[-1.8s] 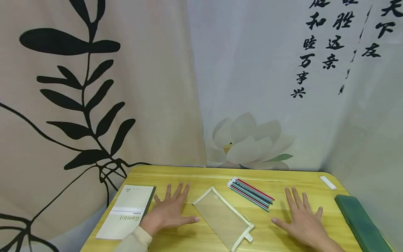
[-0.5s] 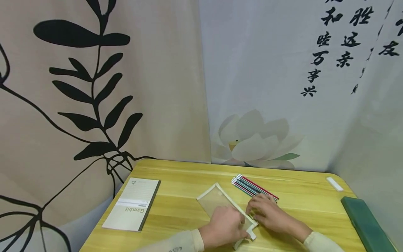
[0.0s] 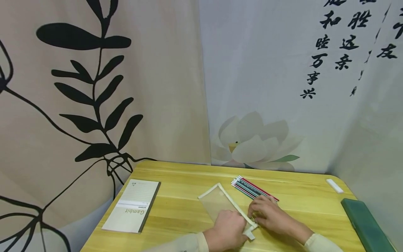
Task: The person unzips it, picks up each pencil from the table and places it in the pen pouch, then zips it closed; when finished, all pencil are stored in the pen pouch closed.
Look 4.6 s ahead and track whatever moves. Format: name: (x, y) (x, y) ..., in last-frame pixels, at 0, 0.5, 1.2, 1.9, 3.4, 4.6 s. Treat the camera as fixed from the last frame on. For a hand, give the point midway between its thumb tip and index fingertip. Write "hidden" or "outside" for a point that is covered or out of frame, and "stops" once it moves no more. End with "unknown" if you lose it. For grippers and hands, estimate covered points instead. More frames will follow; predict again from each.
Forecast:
translucent mesh zipper pen pouch: (227, 213) (223, 212) (213, 209) (219, 213) (221, 212) (220, 218)
left hand: (238, 235) (231, 229) (223, 219) (220, 233) (227, 234) (221, 204)
right hand: (248, 219) (245, 219) (235, 211) (226, 191) (224, 201) (221, 200)

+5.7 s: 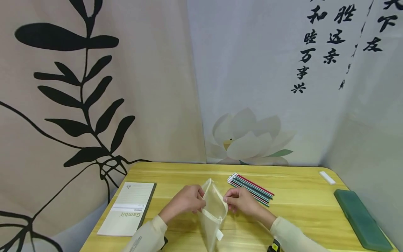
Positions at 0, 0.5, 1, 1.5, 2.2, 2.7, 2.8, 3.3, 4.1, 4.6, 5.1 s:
translucent mesh zipper pen pouch: (212, 213) (213, 217) (218, 213) (211, 209) (212, 205) (209, 207) stops
left hand: (200, 202) (205, 208) (206, 204) (194, 198) (202, 189) (205, 190) stops
right hand: (220, 200) (218, 202) (225, 199) (223, 201) (222, 194) (240, 177) (244, 176) (248, 181) stops

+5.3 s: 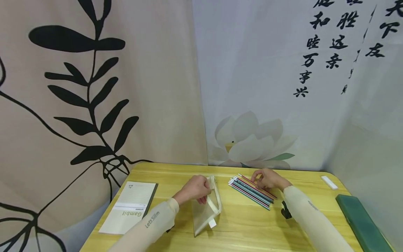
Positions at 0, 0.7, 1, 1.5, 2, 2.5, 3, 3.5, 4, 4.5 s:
translucent mesh zipper pen pouch: (207, 207) (207, 208) (207, 208) (208, 209) (213, 212) (211, 211) stops
red pencil: (258, 186) (250, 182) (240, 186) (228, 198) (221, 200) (221, 202) hidden hidden hidden hidden
left hand: (204, 193) (204, 191) (204, 191) (204, 192) (212, 194) (213, 197) (213, 195) (210, 193) (208, 193) (207, 193)
right hand: (251, 185) (241, 176) (233, 180) (219, 191) (213, 191) (213, 195) (211, 195) (217, 192) (238, 177) (250, 182)

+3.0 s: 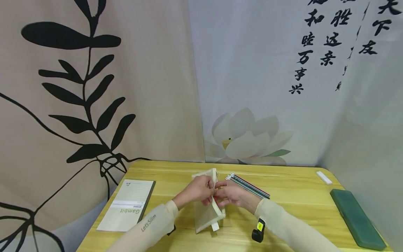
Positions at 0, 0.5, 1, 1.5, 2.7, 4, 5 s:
red pencil: (251, 185) (251, 185) (251, 185) (251, 185) (253, 184) (254, 182) (223, 200)
right hand: (209, 191) (214, 188) (235, 174) (247, 179) (246, 180) (246, 177) (217, 194)

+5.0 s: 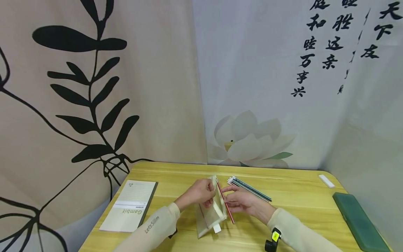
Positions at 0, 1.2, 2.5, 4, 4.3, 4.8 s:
translucent mesh zipper pen pouch: (211, 209) (215, 210) (214, 202) stops
left hand: (210, 193) (214, 194) (208, 187) stops
right hand: (219, 196) (216, 193) (243, 177) (249, 185) stops

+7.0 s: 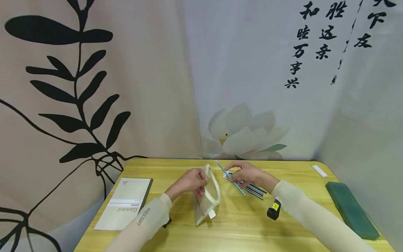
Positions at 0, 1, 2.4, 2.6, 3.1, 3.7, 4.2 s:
teal pencil: (231, 178) (216, 194) hidden hidden hidden hidden hidden
right hand: (224, 174) (209, 184) (230, 172) (235, 171) (243, 175) (244, 178) (243, 179)

